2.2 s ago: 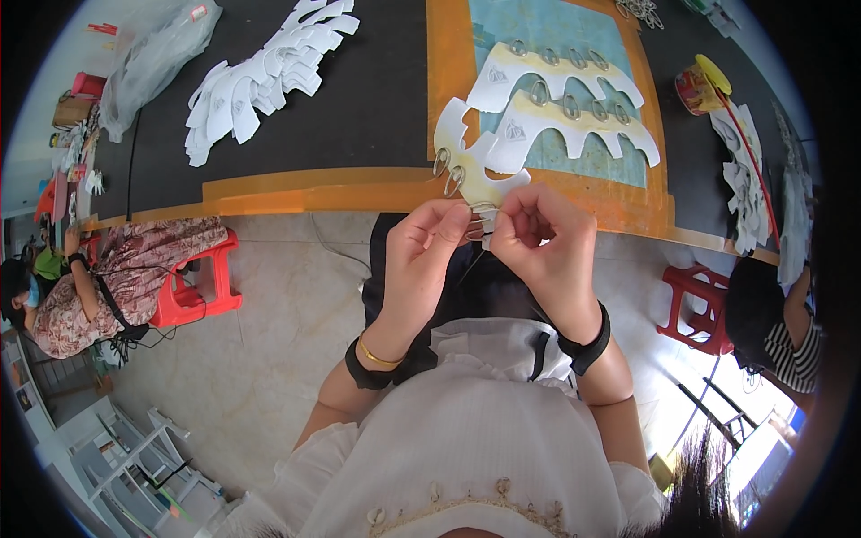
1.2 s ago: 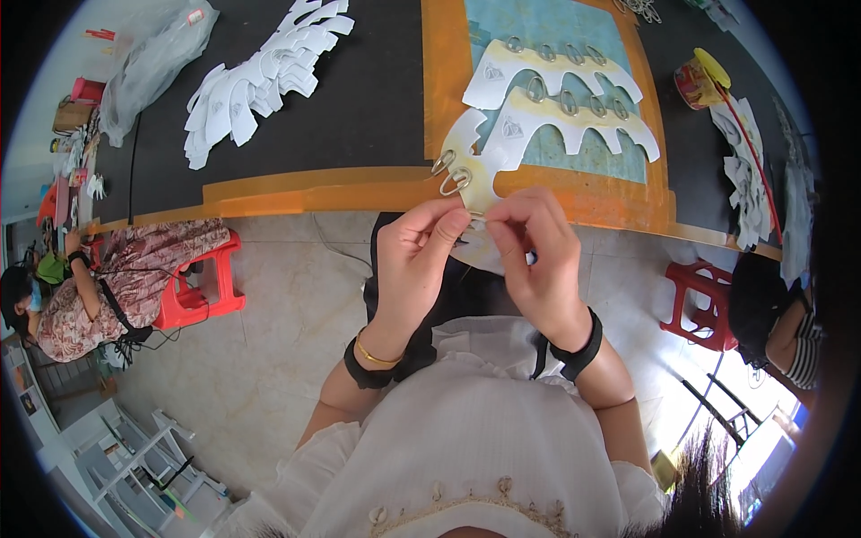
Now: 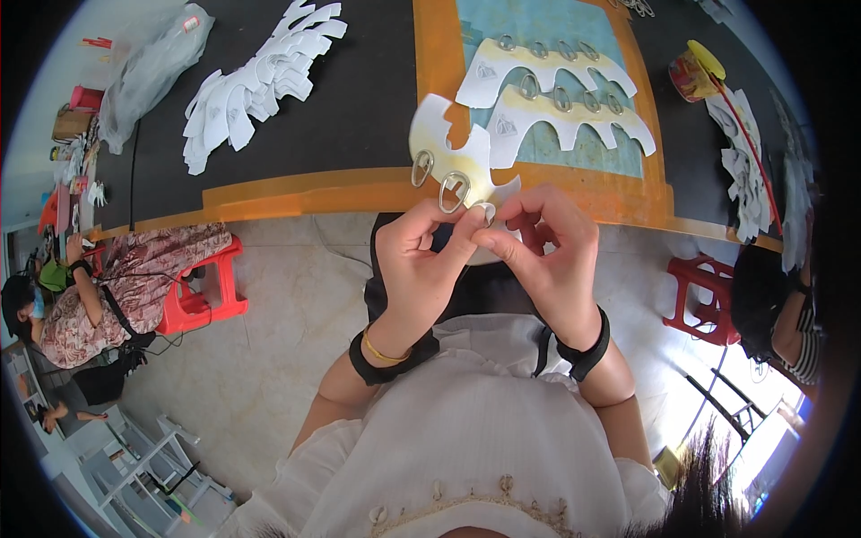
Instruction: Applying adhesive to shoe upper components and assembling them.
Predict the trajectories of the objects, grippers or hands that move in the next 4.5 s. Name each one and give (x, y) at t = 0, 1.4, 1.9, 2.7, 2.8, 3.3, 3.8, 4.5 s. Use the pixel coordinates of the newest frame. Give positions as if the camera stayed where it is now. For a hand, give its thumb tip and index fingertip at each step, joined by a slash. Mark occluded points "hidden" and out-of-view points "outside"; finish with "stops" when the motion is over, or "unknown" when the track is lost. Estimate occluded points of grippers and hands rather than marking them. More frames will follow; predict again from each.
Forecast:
white shoe upper piece with metal rings: (482, 194) (500, 219) (509, 213) outside outside outside outside outside
left hand: (476, 217)/(474, 206) (484, 240)/(475, 230) (497, 227)/(494, 223) outside outside outside outside outside
right hand: (480, 232)/(507, 220) (510, 231)/(535, 206) (521, 223)/(544, 197) outside outside outside outside outside

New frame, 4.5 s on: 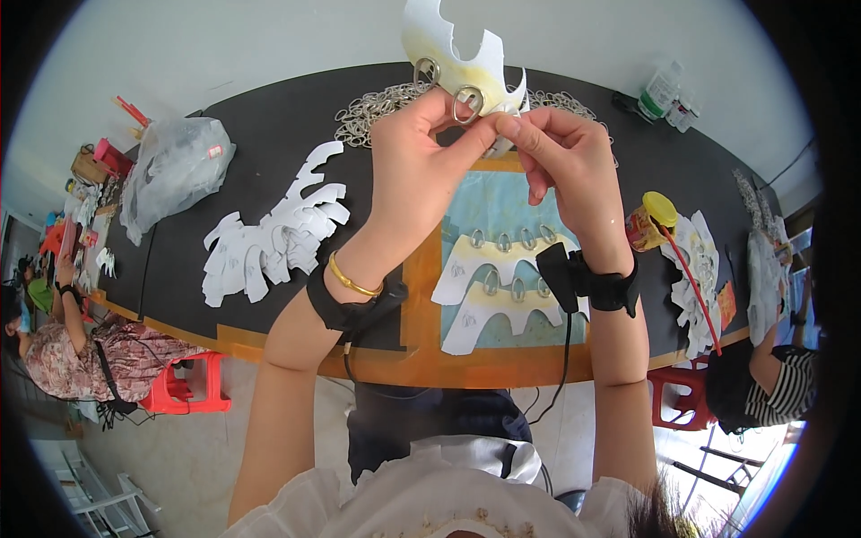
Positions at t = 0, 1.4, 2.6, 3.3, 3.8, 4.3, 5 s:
white shoe upper piece with metal rings: (498, 102) (492, 98) (484, 91) (509, 111) (517, 135) (505, 108) (511, 111)
left hand: (495, 122)/(486, 115) (491, 109)/(479, 109) (488, 102)/(480, 103) (516, 122)/(514, 118) (478, 123)/(517, 126) (481, 88)/(503, 103) (508, 116)/(526, 123)
right hand: (504, 123)/(513, 151) (512, 130)/(517, 157) (500, 137)/(539, 83) (523, 146)/(531, 158) (530, 180)/(527, 178) (508, 167)/(517, 155) (515, 146)/(547, 137)

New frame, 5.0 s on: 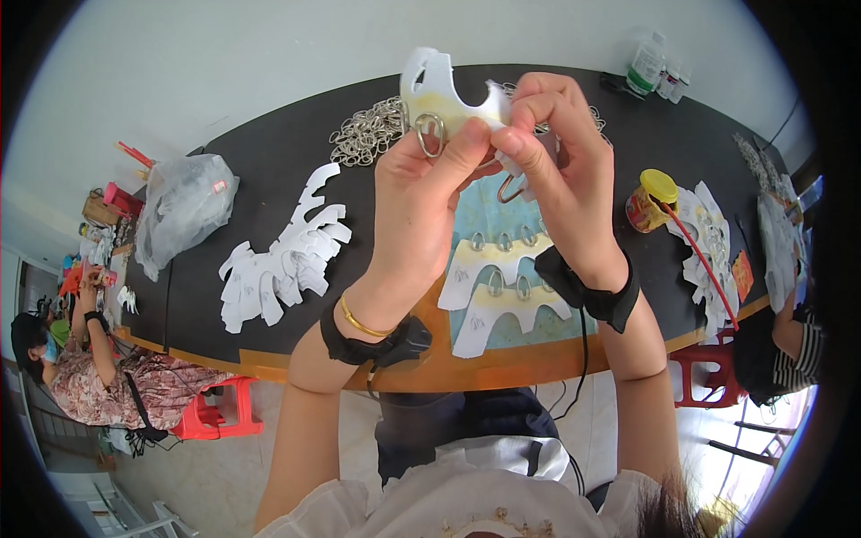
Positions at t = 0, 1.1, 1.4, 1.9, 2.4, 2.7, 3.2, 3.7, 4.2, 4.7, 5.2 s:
white shoe upper piece with metal rings: (475, 116) (466, 112) (467, 115) (473, 117) (475, 126) (476, 125) (463, 106) (480, 105) (487, 110) (489, 116) (440, 347)
left hand: (471, 122)/(492, 125) (471, 124)/(477, 130) (471, 126)/(484, 123) (482, 132)/(488, 131) (512, 153)/(492, 126) (505, 155)/(485, 124) (470, 119)/(467, 106) (476, 119)/(482, 105) (478, 122)/(487, 120) (470, 118)/(484, 129) (399, 329)/(423, 334)
right hand: (485, 150)/(517, 135) (485, 151)/(523, 140) (489, 132)/(511, 135) (502, 124)/(520, 136) (513, 122)/(546, 76) (511, 120)/(522, 69) (497, 138)/(530, 48) (542, 152)/(519, 46) (519, 122)/(525, 37) (509, 112)/(543, 34) (460, 381)/(465, 300)

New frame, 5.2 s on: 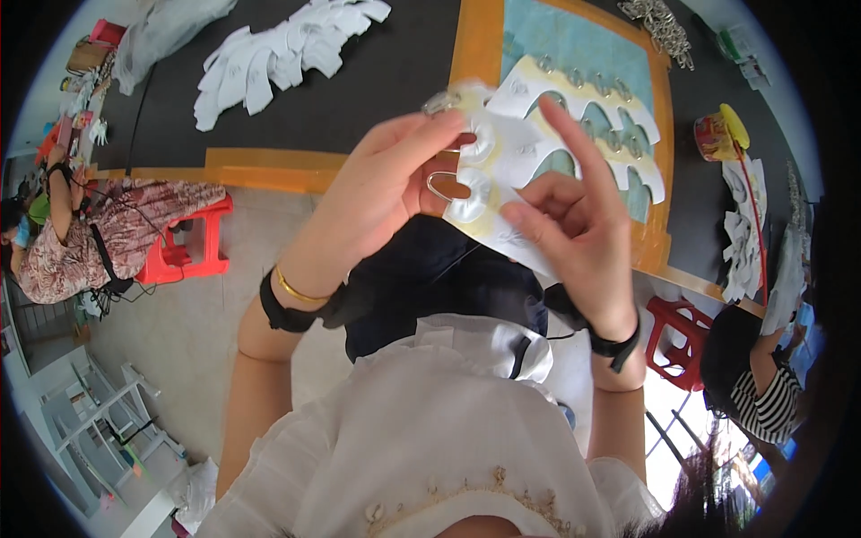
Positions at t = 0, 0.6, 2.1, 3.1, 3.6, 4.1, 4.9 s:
white shoe upper piece with metal rings: (498, 155) (475, 198) (474, 209) (471, 199) (473, 197) (481, 195) (482, 199)
left hand: (452, 110)/(474, 133) (454, 255)/(453, 242) (461, 257)/(457, 244) (455, 242)/(458, 238) (457, 240)/(461, 236) (451, 262)/(448, 265) (453, 263)/(450, 257)
right hand: (509, 212)/(545, 107) (508, 244)/(506, 224) (469, 245)/(480, 217) (476, 247)/(512, 182) (478, 242)/(528, 165) (472, 242)/(533, 174) (469, 261)/(518, 176)

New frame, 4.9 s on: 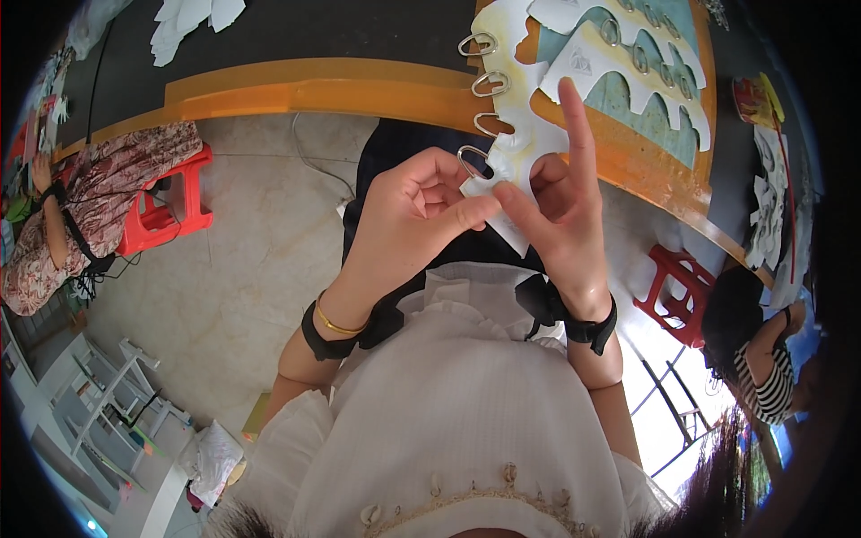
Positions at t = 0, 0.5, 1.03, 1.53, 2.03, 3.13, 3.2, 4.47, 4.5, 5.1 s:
white shoe upper piece with metal rings: (521, 114) (522, 112) (498, 140) (505, 158) (491, 166) (516, 215) (518, 212) (518, 223) (519, 223) (529, 220)
left hand: (485, 194)/(478, 185) (482, 184)/(478, 184) (470, 166)/(486, 169) (494, 194)/(496, 195) (490, 189)/(490, 180) (487, 200)/(487, 214) (488, 198)/(489, 213) (495, 202)/(508, 176) (496, 203)/(509, 176) (506, 206)/(515, 181)
right hand: (504, 191)/(563, 92) (508, 178)/(560, 89) (487, 216)/(549, 102) (518, 195)/(563, 105) (509, 207)/(545, 114) (530, 182)/(567, 110) (532, 180)/(566, 109) (561, 183)/(580, 120) (567, 187)/(578, 122) (551, 179)/(610, 110)

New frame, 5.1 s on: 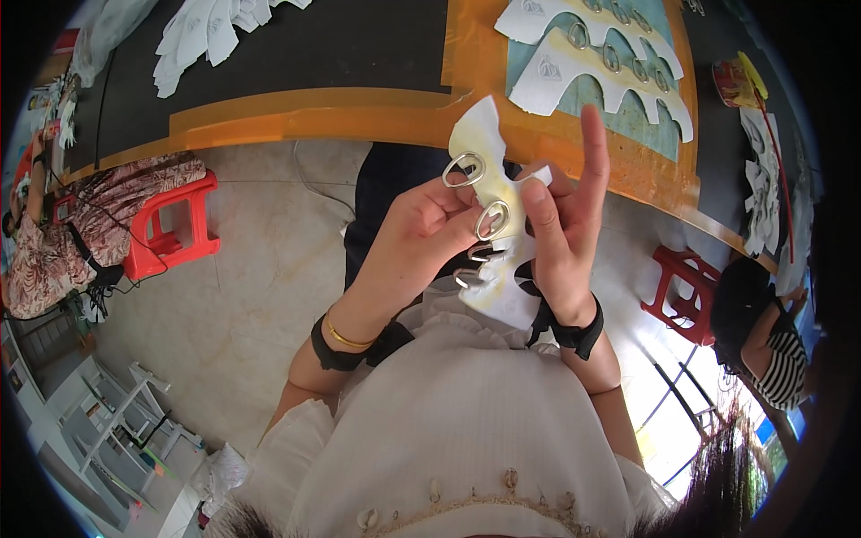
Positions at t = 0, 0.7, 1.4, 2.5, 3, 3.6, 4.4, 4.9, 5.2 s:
white shoe upper piece with metal rings: (511, 226) (504, 221) (506, 206) (491, 168) (474, 151) (493, 160) (489, 160) (476, 187) (484, 153)
left hand: (487, 214)/(497, 190) (471, 196)/(495, 173) (474, 203)/(487, 203) (464, 181)/(471, 179) (462, 177)/(456, 178) (468, 186)/(470, 182) (460, 176)/(459, 169) (459, 176)/(462, 167) (470, 176)/(468, 163)
right hand: (528, 185)/(583, 112) (528, 179)/(582, 105) (523, 161)/(586, 90) (498, 188)/(519, 189) (490, 184)/(499, 173) (498, 188)/(517, 178) (502, 191)/(514, 182) (538, 158)/(553, 148) (494, 182)/(500, 164)

